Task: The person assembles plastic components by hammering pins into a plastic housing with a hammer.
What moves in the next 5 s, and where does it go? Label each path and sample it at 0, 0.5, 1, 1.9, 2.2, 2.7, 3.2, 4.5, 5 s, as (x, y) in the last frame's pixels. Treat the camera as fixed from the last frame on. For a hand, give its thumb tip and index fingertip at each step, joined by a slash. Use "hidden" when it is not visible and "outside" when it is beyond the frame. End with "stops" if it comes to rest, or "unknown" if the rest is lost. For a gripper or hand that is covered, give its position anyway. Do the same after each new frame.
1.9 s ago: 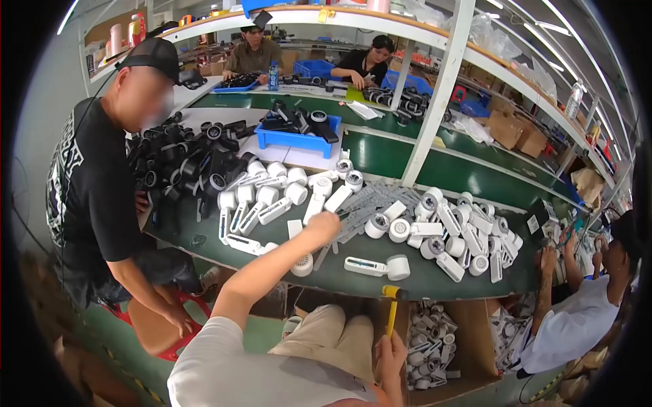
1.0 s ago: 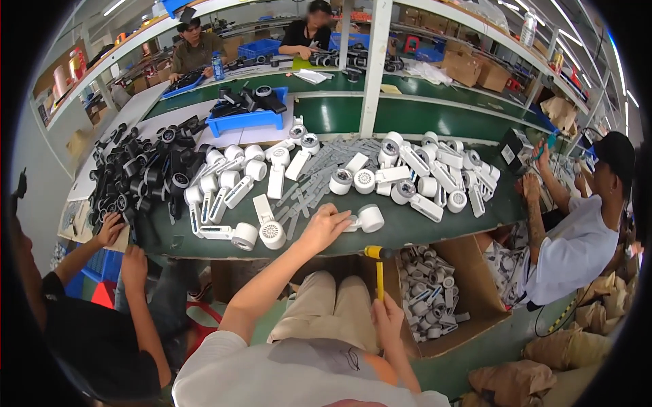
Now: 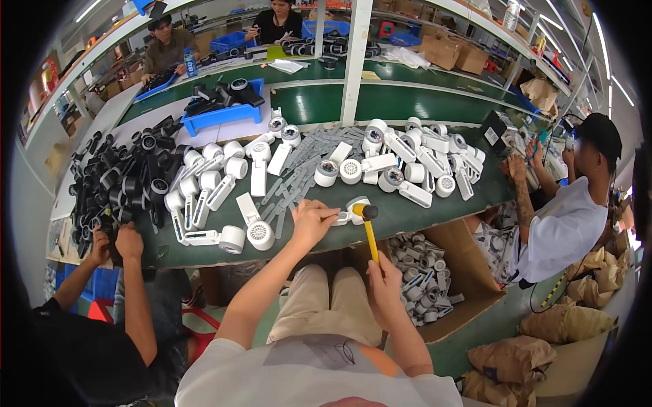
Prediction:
yellow-handled mallet: (369, 231) (363, 223) (350, 232) (326, 238) (351, 234) (348, 239) (402, 249) (384, 253) (389, 255)
white handheld fan housing: (345, 215) (347, 215) (346, 216) (350, 213) (344, 216) (343, 217) (391, 236) hidden hidden
white handheld fan housing: (405, 188) (405, 188) (405, 188) (405, 188) (405, 188) (405, 188) (405, 188) (357, 216) (335, 216)
gray plastic cover strip: (332, 217) (335, 217) (329, 222) (337, 218) (325, 223) (323, 224) (377, 243) hidden hidden
left hand: (334, 219)/(337, 211) (336, 218)/(334, 213) (330, 228)/(327, 217) (329, 229)/(315, 206) (329, 231)/(315, 207) (327, 233)/(319, 213) (372, 252)/(375, 235) (355, 257)/(362, 230) (315, 237)/(311, 225)
right hand: (370, 264)/(370, 255) (377, 252)/(378, 240) (363, 259)/(364, 246) (344, 265)/(345, 252) (361, 263)/(363, 253) (361, 266)/(363, 254) (395, 279)/(396, 270) (380, 284)/(377, 276) (383, 287)/(381, 275)

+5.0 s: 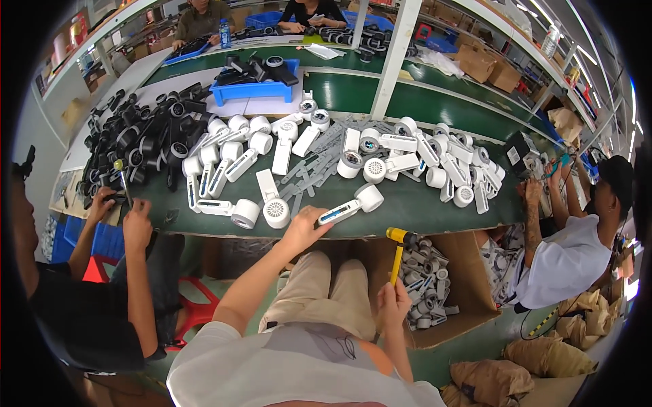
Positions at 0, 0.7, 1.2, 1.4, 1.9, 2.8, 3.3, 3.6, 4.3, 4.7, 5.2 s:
yellow-handled mallet: (398, 254) (393, 251) (391, 256) (390, 255) (384, 254) (373, 211) (357, 223) (346, 231) (351, 229) (325, 235) (370, 234)
white handheld fan housing: (352, 207) (342, 210) (342, 210) (342, 210) (348, 208) (349, 211) (348, 212) (350, 212) (347, 212) (348, 210) (352, 224)
gray plastic cover strip: hidden (310, 162) (305, 186) (320, 194) (330, 204) (334, 210) (332, 214) (331, 218) (327, 216) (334, 212) (336, 228)
left hand: (330, 224)/(327, 212) (309, 183)/(310, 177) (310, 188)/(306, 178) (315, 201)/(324, 186) (336, 210)/(338, 198) (336, 215)/(335, 200) (327, 223)/(323, 212) (329, 224)/(324, 208) (327, 223)/(312, 192) (325, 222)/(311, 193) (329, 237)/(331, 222)
right hand: (388, 285)/(388, 273) (385, 282)/(384, 270) (383, 286)/(381, 276) (382, 285)/(379, 277) (377, 286)/(375, 276) (377, 244)/(380, 232) (362, 255)/(365, 242) (355, 257)/(358, 246) (356, 259)/(359, 248) (340, 262)/(342, 250) (375, 262)/(379, 252)

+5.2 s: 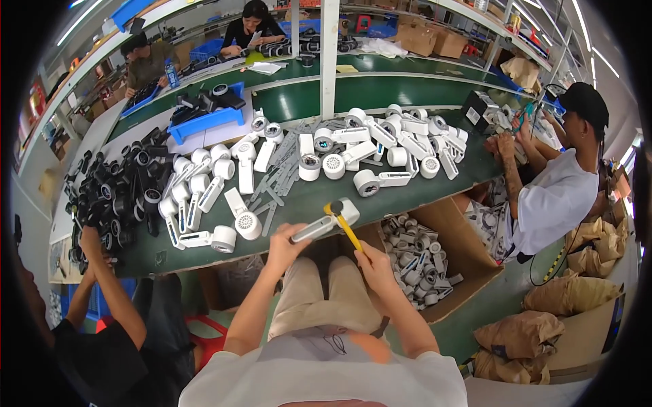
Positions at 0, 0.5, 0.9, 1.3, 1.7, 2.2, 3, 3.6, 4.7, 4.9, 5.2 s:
yellow-handled mallet: (345, 227) (412, 247) (406, 251) (366, 242) (367, 245) (369, 248) (352, 220) (345, 202) (309, 226) (302, 230) (297, 236)
white handheld fan housing: (382, 181) (381, 181) (355, 191) (320, 209) (320, 209) (320, 209) (329, 209) stops
gray plastic cover strip: hidden hidden hidden hidden (270, 172) (305, 207) (316, 212) stops
left hand: (308, 241)/(306, 226) (403, 198)/(399, 177) (374, 215)/(367, 202) (291, 196)/(279, 194) (269, 181)/(266, 178) (311, 207)/(311, 202) (322, 213)/(321, 205) (316, 214)/(316, 210) (311, 224)/(304, 214) stops
right hand: (357, 252)/(358, 242) (404, 279)/(403, 265) (401, 281)/(396, 281) (372, 273)/(368, 267) (373, 274)/(369, 269) (374, 277)/(370, 275) (369, 246)/(367, 241) (363, 236)/(363, 225) (337, 250)/(337, 240) (335, 252)/(334, 241) (333, 256)/(333, 245)

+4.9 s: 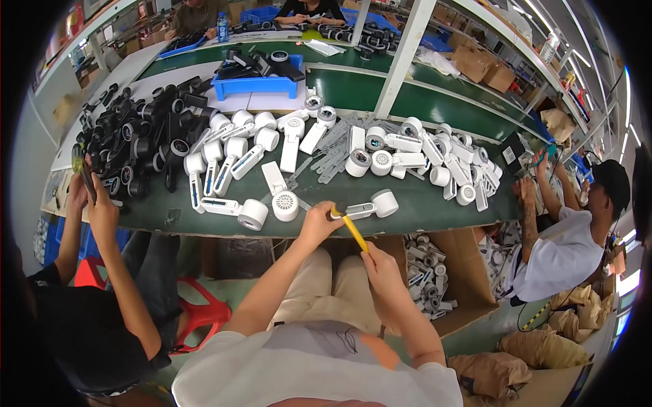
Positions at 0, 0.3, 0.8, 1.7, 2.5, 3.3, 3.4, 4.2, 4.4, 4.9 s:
yellow-handled mallet: (351, 228) (345, 231) (367, 225) (372, 212) (319, 135) (268, 99) stops
steel hammer with black grip: hidden hidden (83, 162) (83, 162) (83, 162) (171, 221) (169, 221) (278, 193) (356, 201) (407, 235)
left hand: (345, 218)/(337, 211) (346, 218)/(341, 208) (353, 218)/(348, 208) (346, 217)/(342, 208) (372, 216)/(369, 202) (184, 265)/(181, 266) (185, 265)/(184, 267) (289, 258)/(283, 257) (343, 271)/(345, 280) (319, 170)/(314, 163)
right hand: (365, 254)/(366, 242) (363, 258)/(364, 246) (377, 250)/(376, 244) (371, 252)/(368, 232) (319, 162)/(318, 144) (288, 108)/(285, 107) (286, 107)/(282, 106) (290, 211)/(272, 192) (349, 245)/(328, 246) (389, 273)/(389, 260)

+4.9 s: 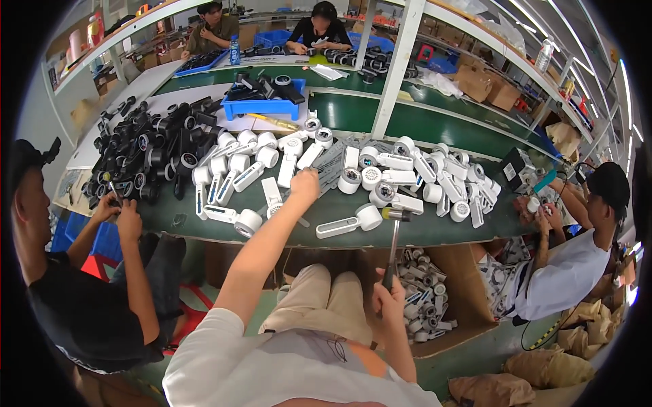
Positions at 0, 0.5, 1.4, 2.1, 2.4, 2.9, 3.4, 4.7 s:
steel hammer with black grip: (393, 247) (391, 259) (428, 275) (447, 285) (421, 264) (389, 252) (382, 249) (386, 264)
white handheld fan housing: (350, 223) (350, 223) (396, 248) hidden hidden hidden hidden hidden
white handheld fan housing: (397, 200) (397, 200) (397, 200) (393, 204) (373, 219) (353, 216) (354, 227) (356, 228)
gray plastic cover strip: (336, 227) (336, 227) (384, 252) hidden hidden hidden hidden hidden
left hand: (318, 186)/(313, 180) (310, 175)/(318, 169) (382, 240)/(379, 256) (404, 217)/(408, 204) (357, 237)/(370, 219) (338, 239)/(329, 227) (317, 230)/(323, 214) (337, 222)/(334, 214)
right hand: (377, 285)/(377, 272) (373, 291)/(373, 279) (398, 303)/(400, 292) (413, 308)/(416, 299) (394, 290)/(397, 279) (370, 285)/(372, 273) (366, 283)/(368, 271) (368, 295)/(370, 283)

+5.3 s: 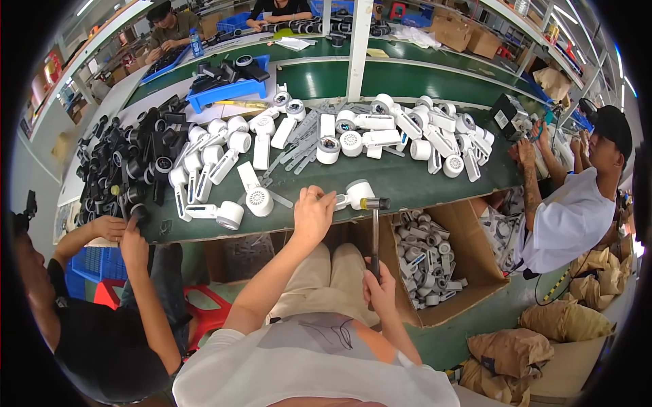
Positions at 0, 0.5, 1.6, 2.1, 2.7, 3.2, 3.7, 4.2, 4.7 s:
steel hammer with black grip: (375, 238) (365, 221) (349, 228) (335, 234) (343, 228) (366, 218) (379, 231) (419, 254) (411, 250)
white handheld fan housing: hidden hidden hidden hidden hidden hidden (395, 169) (395, 169) (374, 178)
gray plastic cover strip: (332, 200) (331, 202) (329, 206) (336, 200) (334, 200) (332, 201) (334, 216) hidden hidden
left hand: (332, 200)/(334, 192) (333, 202)/(331, 199) (327, 213)/(320, 202) (327, 210)/(316, 192) (327, 213)/(316, 193) (326, 213)/(324, 194) (328, 228)/(330, 211) (415, 226)/(420, 210) (400, 205)/(386, 185)
right hand: (366, 273)/(366, 260) (374, 254)/(381, 231) (365, 265)/(369, 241) (353, 267)/(354, 243) (355, 265)/(358, 241) (373, 253)/(377, 230) (384, 264)/(390, 243) (406, 285)/(419, 269) (401, 285)/(410, 269)

